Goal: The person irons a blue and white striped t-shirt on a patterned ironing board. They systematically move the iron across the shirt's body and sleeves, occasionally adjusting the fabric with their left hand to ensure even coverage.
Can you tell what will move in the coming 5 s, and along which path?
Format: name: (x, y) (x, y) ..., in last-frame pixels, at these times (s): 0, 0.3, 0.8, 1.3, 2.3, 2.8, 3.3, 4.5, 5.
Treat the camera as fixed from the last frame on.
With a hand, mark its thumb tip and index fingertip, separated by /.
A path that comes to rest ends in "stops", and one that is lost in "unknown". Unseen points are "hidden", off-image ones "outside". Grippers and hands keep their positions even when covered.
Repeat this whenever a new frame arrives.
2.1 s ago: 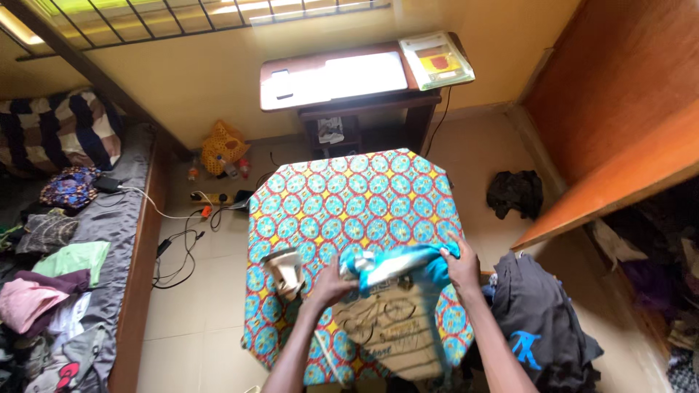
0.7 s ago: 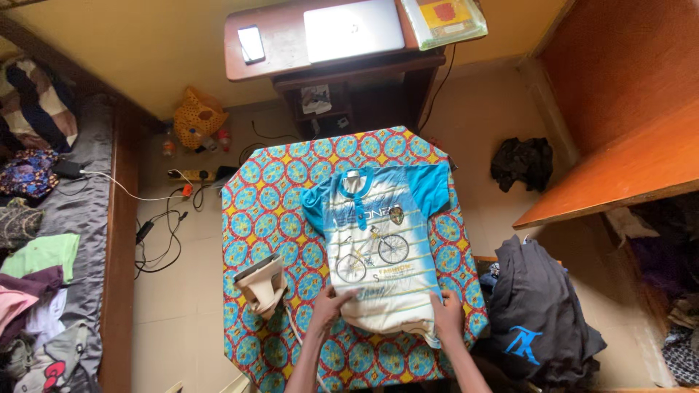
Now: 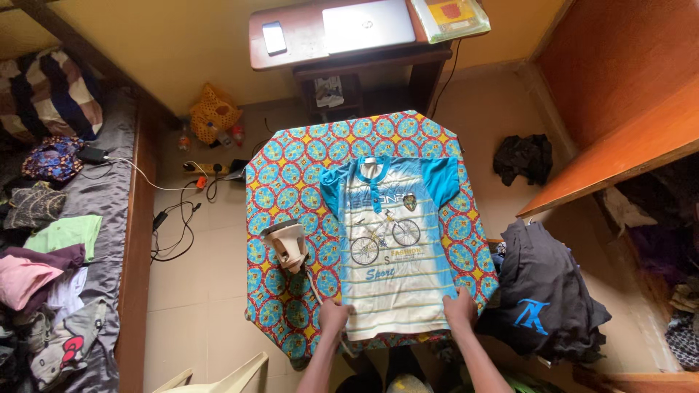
cream electric clothes iron: (286, 245) (286, 245) (286, 241) (351, 281) (364, 233) (349, 210) (339, 259) (371, 253) (342, 248)
left hand: (353, 311)/(345, 309) (331, 299)/(328, 297) (291, 291)/(292, 288) (299, 277)/(302, 284) (329, 247)/(321, 243) (318, 245)/(315, 243) (317, 250)/(314, 250) (324, 280)/(315, 283) (312, 258)/(313, 259)
right hand: (447, 294)/(455, 288) (377, 291)/(381, 271) (295, 262)/(294, 245) (352, 270)/(360, 281) (356, 232)/(369, 239) (342, 203)/(357, 212) (330, 258)/(344, 265) (366, 250)/(379, 262) (334, 245)/(348, 254)

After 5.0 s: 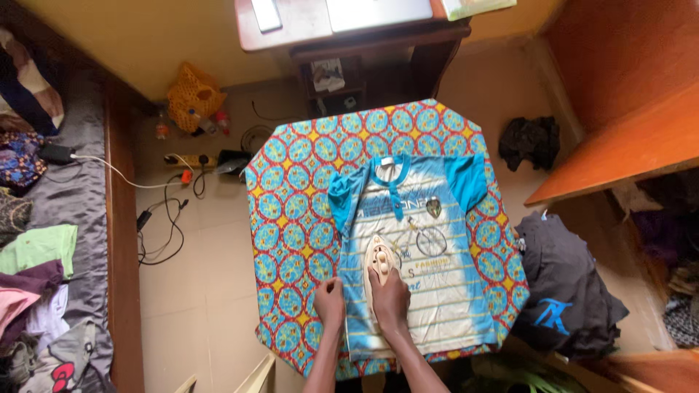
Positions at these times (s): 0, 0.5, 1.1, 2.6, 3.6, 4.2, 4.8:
cream electric clothes iron: (381, 273) (381, 256) (371, 216) (358, 253) (360, 263) (366, 251) (357, 202)
left hand: (338, 277)/(338, 277) (343, 237)/(342, 236) (328, 210)/(315, 208) (356, 294)/(349, 295) (331, 278)/(328, 270) (335, 263)/(326, 257) (324, 216)/(326, 221)
right hand: (370, 268)/(384, 276) (371, 250)/(382, 252) (360, 211)/(373, 221) (348, 246)/(361, 247) (351, 254)/(364, 261) (355, 247)/(370, 256) (346, 193)/(358, 200)

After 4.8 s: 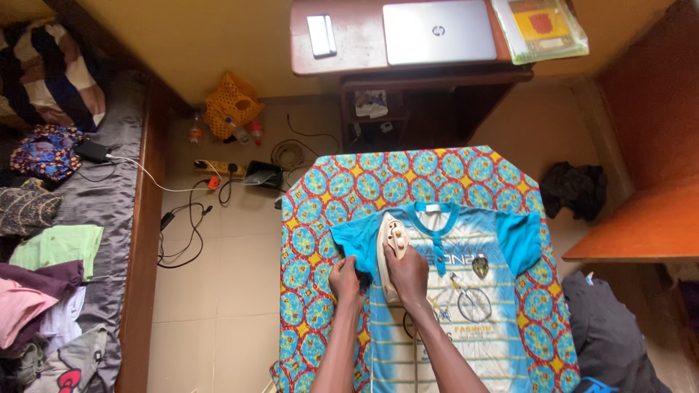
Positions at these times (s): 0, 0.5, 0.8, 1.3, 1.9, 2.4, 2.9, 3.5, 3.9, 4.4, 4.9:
cream electric clothes iron: (394, 254) (387, 266) (378, 246) (367, 234) (366, 237) (393, 238) (412, 275) (398, 301) (388, 329) outside (385, 387)
left hand: (353, 257)/(354, 262) (348, 255)/(334, 253) (343, 231)/(340, 234) (339, 223)/(337, 229) (344, 260)/(340, 268) (338, 257)/(334, 263) (345, 269)/(324, 269) (368, 342)/(362, 343) (378, 377)/(366, 371) (366, 392)/(358, 383) outside/(335, 388)
right hand: (384, 244)/(395, 251) (377, 262)/(389, 269) (368, 244)/(378, 251) (357, 231)/(367, 237) (356, 232)/(365, 231) (382, 230)/(394, 237) (399, 265)/(411, 276) (388, 300)/(399, 302) (378, 325)/(388, 324) outside (373, 388)/(385, 385)

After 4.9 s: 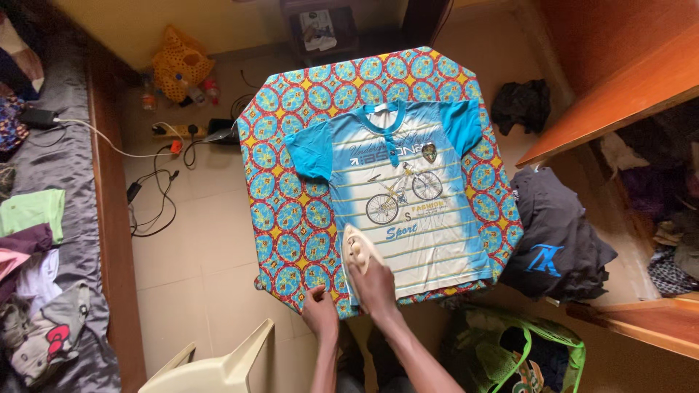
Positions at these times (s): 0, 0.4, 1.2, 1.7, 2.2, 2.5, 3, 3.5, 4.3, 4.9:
cream electric clothes iron: (362, 263) (393, 235) (424, 164) (423, 192) (378, 168) (369, 192) (352, 136) (352, 153) (320, 144) (306, 145)
left hand: (326, 291)/(322, 287) (355, 253)/(351, 238) (389, 193)/(374, 173) (378, 199)/(372, 174) (338, 189)/(327, 194) (336, 192)/(332, 197) (330, 186)/(329, 192) (311, 161)/(308, 165) (315, 172)/(312, 181) (281, 182)/(287, 188)
right hand: (350, 263)/(362, 265) (383, 227)/(396, 237) (413, 157)/(425, 167) (414, 191)/(423, 198) (366, 160)/(380, 168) (356, 183)/(371, 187) (339, 129)/(354, 141) (341, 146)/(354, 156) (308, 137)/(317, 139) (296, 138)/(308, 144)

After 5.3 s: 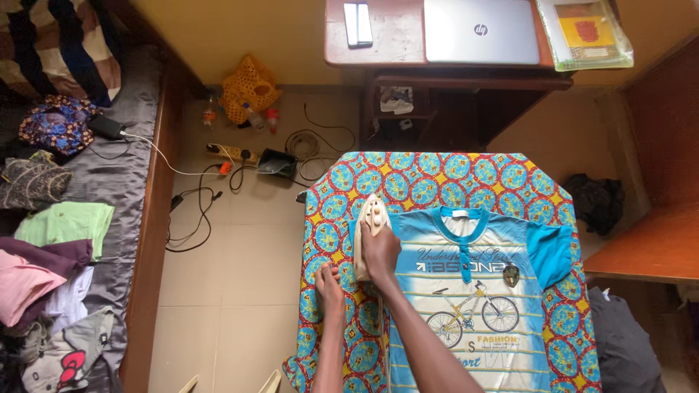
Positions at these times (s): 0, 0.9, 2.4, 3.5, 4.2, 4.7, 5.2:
cream electric clothes iron: (372, 235) (414, 250) (410, 324) (404, 359) (447, 366) (488, 325) (481, 292)
left hand: (324, 265)/(332, 263) (392, 261)/(383, 237) (386, 350)/(378, 355) outside outside/(361, 377) (443, 336)/(435, 307) (447, 326)/(430, 298)
right hand: (361, 222)/(370, 232) (406, 237)/(417, 247) (404, 322)/(411, 320) (397, 364)/(405, 362) (450, 363)/(456, 379) (490, 324)/(498, 329) (481, 284)/(490, 295)

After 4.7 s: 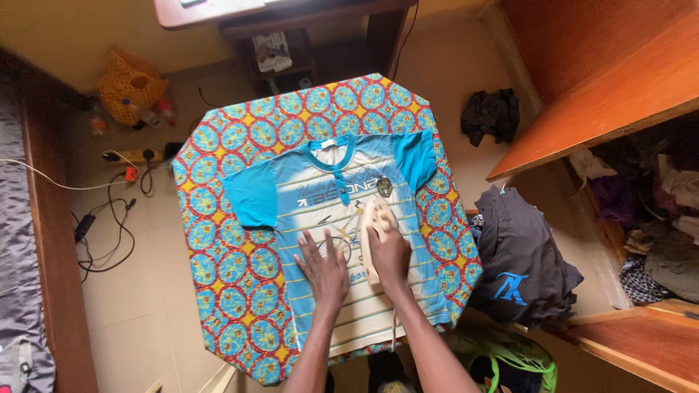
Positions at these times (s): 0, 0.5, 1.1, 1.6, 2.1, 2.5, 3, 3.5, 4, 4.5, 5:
cream electric clothes iron: (378, 235) (367, 208) (370, 233) (374, 226) (375, 221) (403, 218) (426, 277) (395, 308) (348, 326) (323, 307) (307, 225)
left hand: (340, 255)/(326, 232) (342, 246)/(319, 226) (339, 246)/(320, 226) (348, 270)/(338, 259) (369, 276)/(350, 255) (369, 282)/(350, 260) (361, 299)/(346, 275) (336, 309)/(301, 297) (297, 321)/(287, 325) (275, 308)/(276, 307) (276, 261)/(277, 258)
right hand: (368, 230)/(381, 234) (354, 197)/(369, 206) (389, 223)/(388, 233) (423, 257)/(433, 257) (367, 223)/(382, 221) (399, 214)/(413, 208) (420, 273)/(435, 273) (389, 312)/(402, 310) (335, 332)/(350, 322) (308, 310)/(322, 305) (293, 223)/(310, 228)

